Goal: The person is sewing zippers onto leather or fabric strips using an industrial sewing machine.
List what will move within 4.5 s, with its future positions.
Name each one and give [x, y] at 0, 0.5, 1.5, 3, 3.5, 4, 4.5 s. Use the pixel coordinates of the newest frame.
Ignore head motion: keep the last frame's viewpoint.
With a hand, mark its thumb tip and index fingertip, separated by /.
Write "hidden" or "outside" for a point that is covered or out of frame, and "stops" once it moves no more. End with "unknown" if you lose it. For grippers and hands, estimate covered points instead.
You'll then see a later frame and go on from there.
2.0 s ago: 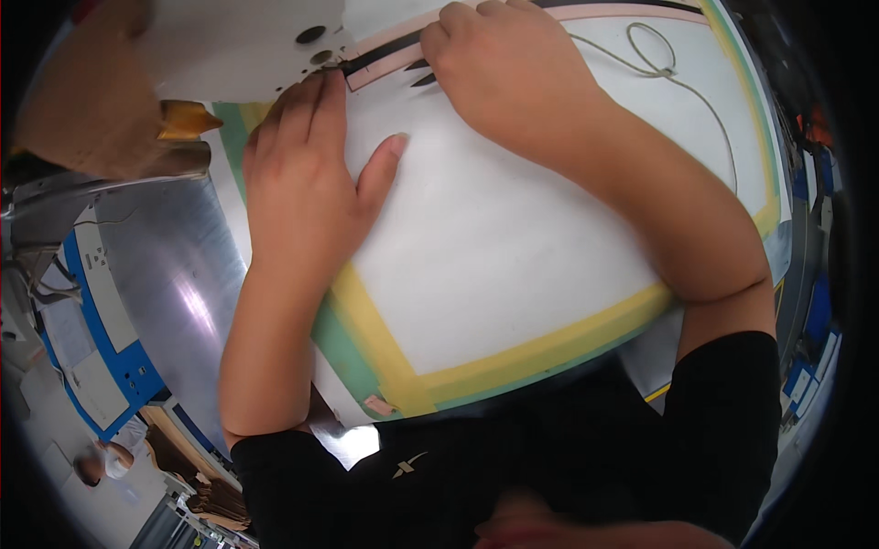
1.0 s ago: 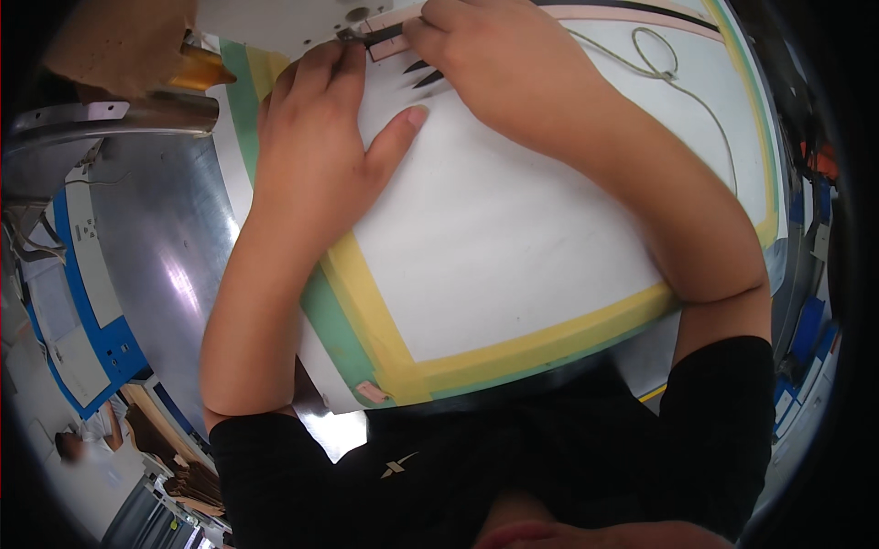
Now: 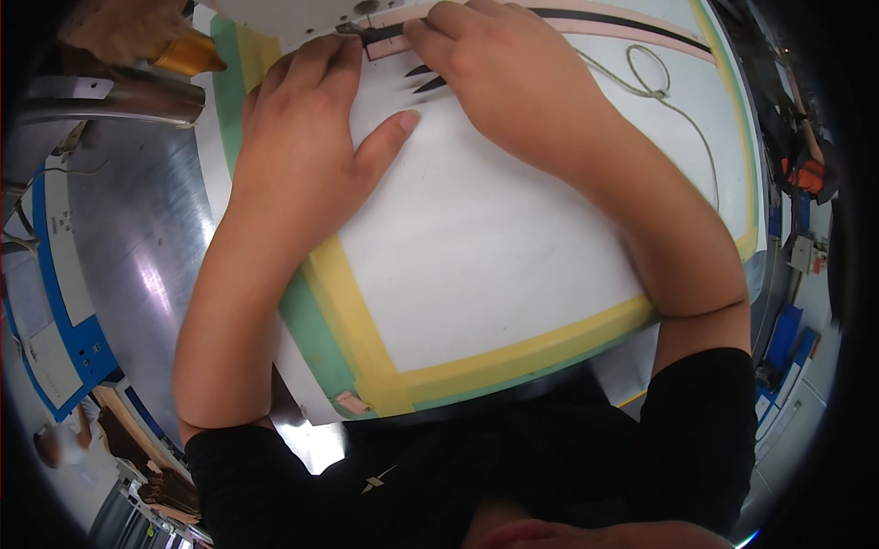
black strap with metal clasp: [544, 12] [543, 13] [569, 9] [430, 9] [388, 15] [316, 41] [289, 57]
green and black thread snips on a cord: [439, 77] [440, 74] [495, 45] [549, 43] [500, 50] [584, 39] [547, 39]
left hand: [390, 113]/[352, 44] [389, 114]/[351, 43] [391, 103]/[339, 41] [428, 99]/[351, 34] unknown
right hand: [456, 67]/[438, 41] [453, 64]/[431, 34] [507, 41]/[474, 22] [569, 38]/[534, 8] [524, 41]/[485, 11] [598, 40]/[561, 13] [565, 40]/[531, 16]

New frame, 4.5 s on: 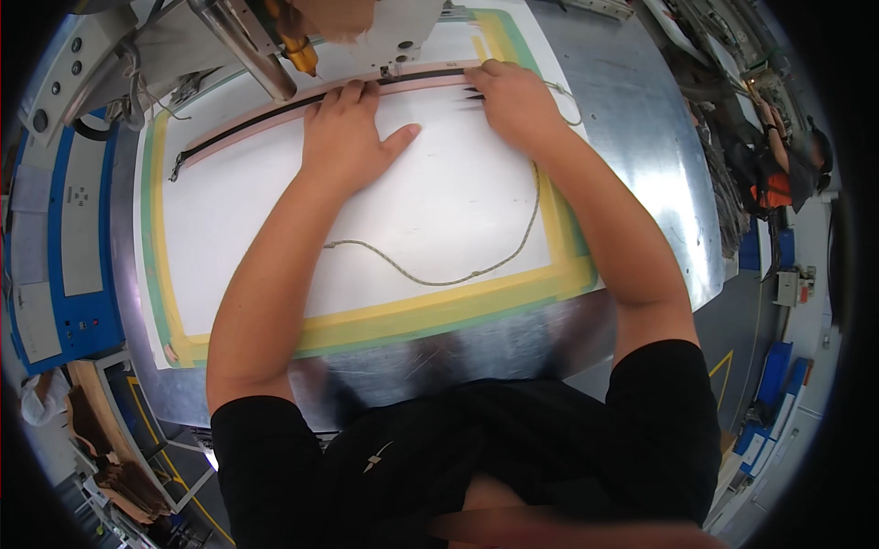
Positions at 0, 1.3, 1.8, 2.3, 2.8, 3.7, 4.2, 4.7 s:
black strap with metal clasp: [319, 97] [268, 118] [257, 123] [256, 125] [239, 132] [259, 232] [259, 235] [259, 239]
green and black thread snips on a cord: [482, 93] [436, 121] [432, 121] [430, 123] [499, 36] outside [434, 123] [404, 78]
left hand: [406, 129]/[368, 85] [410, 130]/[380, 85] [234, 157]/[207, 141] [160, 162]/[149, 173] [122, 196]/[116, 234] [162, 340]/[172, 370] stops
right hand: [493, 92]/[473, 79] [449, 117]/[427, 99] [446, 119]/[434, 111] [440, 120]/[433, 117] [482, 26]/[481, 28] outside [424, 133]/[430, 118] [400, 112]/[388, 102]

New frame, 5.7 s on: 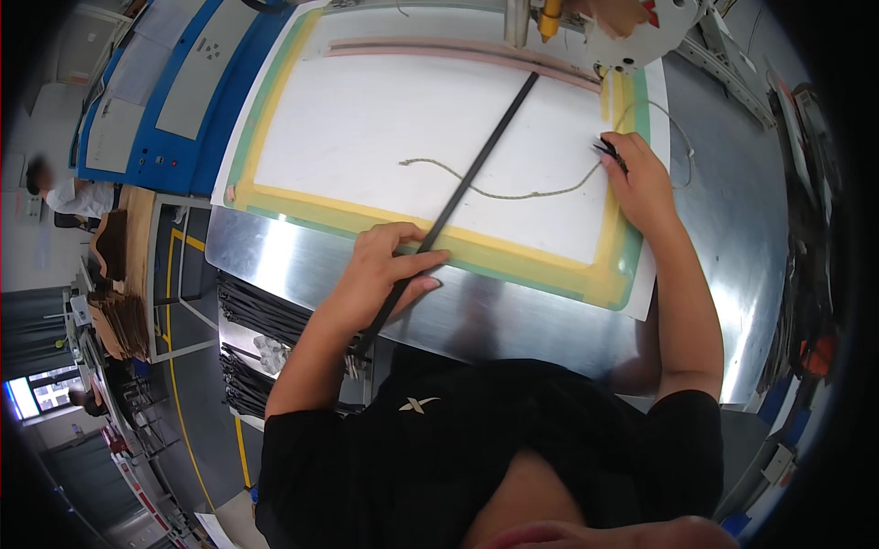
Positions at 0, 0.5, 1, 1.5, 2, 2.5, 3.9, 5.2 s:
black strap with metal clasp: [453, 203] [243, 265] [253, 361] [273, 314] [237, 299] [299, 203] [488, 161] [455, 166]
green and black thread snips on a cord: [614, 155] [619, 154] [627, 147] [631, 146] [628, 149] [626, 163] stops
left hand: [428, 282]/[439, 249] [83, 288]/[121, 267] [205, 323]/[211, 315] [237, 311]/[248, 305] [193, 295]/[192, 287] [251, 199]/[224, 158] [274, 194]/[235, 143] [274, 224]/[237, 159]
right hand: [610, 158]/[608, 139] [616, 154]/[612, 133] [620, 147]/[617, 128] [625, 146]/[621, 127] [623, 150]/[620, 132] [590, 266]/[575, 181] [696, 200]/[679, 173] [695, 165]/[682, 147]

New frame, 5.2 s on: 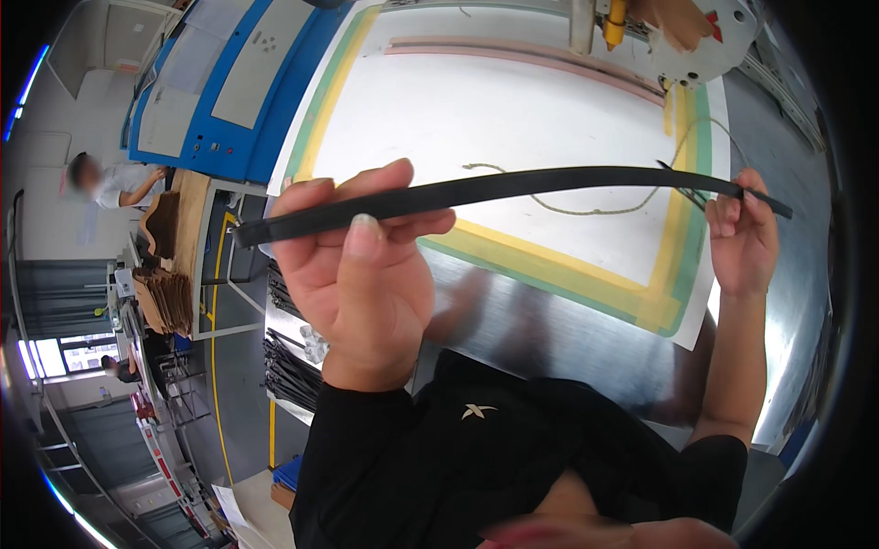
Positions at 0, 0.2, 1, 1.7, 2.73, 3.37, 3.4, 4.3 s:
black strap with metal clasp: [522, 181] [503, 176] [508, 237] [176, 308] hidden hidden hidden hidden
left hand: [345, 236]/[308, 168] [345, 232]/[303, 162] [422, 201]/[443, 168] [169, 322]/[176, 300] [317, 335]/[319, 335] [326, 391]/[319, 399] [325, 391]/[318, 399] [232, 365]/[236, 373]
right hand: [749, 196]/[738, 176] [752, 190]/[742, 169] [627, 313]/[608, 287] [598, 314]/[575, 290] [603, 319]/[585, 278] [629, 305]/[611, 267] [630, 304]/[613, 265] [620, 314]/[606, 279]

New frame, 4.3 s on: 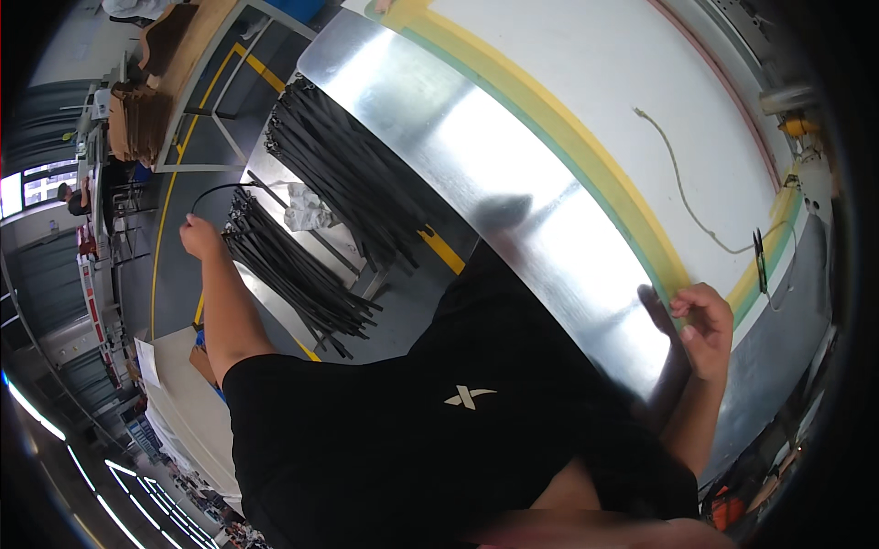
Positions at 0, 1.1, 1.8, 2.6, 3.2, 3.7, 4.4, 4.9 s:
black strap with metal clasp: [196, 203] outside [768, 240] [771, 268] [782, 290] [800, 273] stops
green and black thread snips on a cord: [761, 262] [761, 262] [761, 262] [726, 424] [739, 271] stops
left hand: [191, 212]/[194, 222] outside outside/[665, 3] [746, 167]/[739, 158] [761, 201]/[763, 186] [750, 180]/[763, 154] [753, 163]/[771, 180] [749, 173]/[770, 180]
right hand: [684, 333]/[682, 293] [691, 327]/[702, 285] [772, 345]/[767, 340] [717, 433]/[729, 430] [768, 235]/[774, 222] [780, 214]/[780, 207] [776, 218]/[773, 207] [775, 219]/[772, 205]

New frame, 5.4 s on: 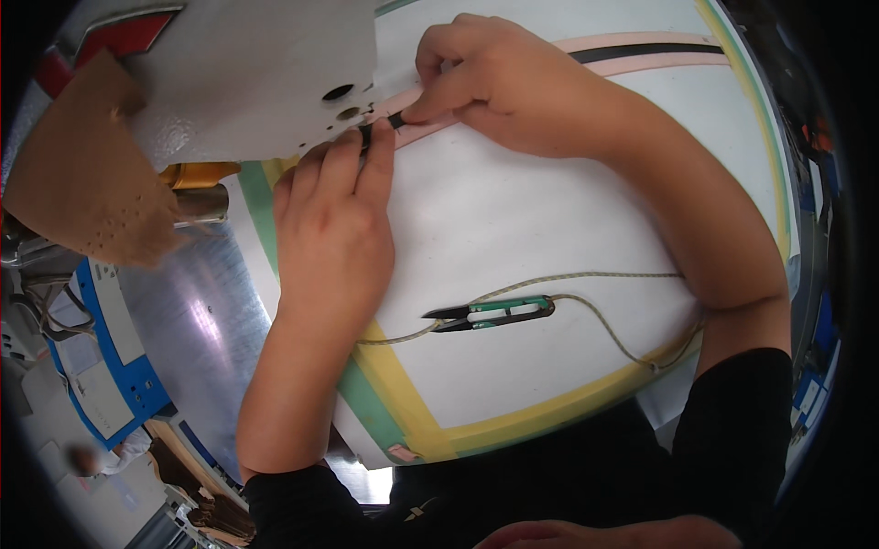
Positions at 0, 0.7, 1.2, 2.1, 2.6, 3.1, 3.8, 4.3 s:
black strap with metal clasp: [574, 58] [519, 73] [574, 52] [588, 55] [569, 61] [573, 61] stops
left hand: [362, 193]/[376, 128] [349, 187]/[374, 125] [336, 184]/[362, 120] [345, 188]/[366, 124] [396, 175]/[383, 117] [418, 218]/[392, 167] [419, 205]/[369, 131] [420, 202]/[369, 132]
right hand: [449, 103]/[418, 109] [471, 84]/[498, 38] [636, 46]/[660, 26] [726, 61]/[718, 41] [700, 79]/[679, 48] [466, 131]/[438, 117] [463, 141]/[427, 132] [467, 133]/[435, 121]

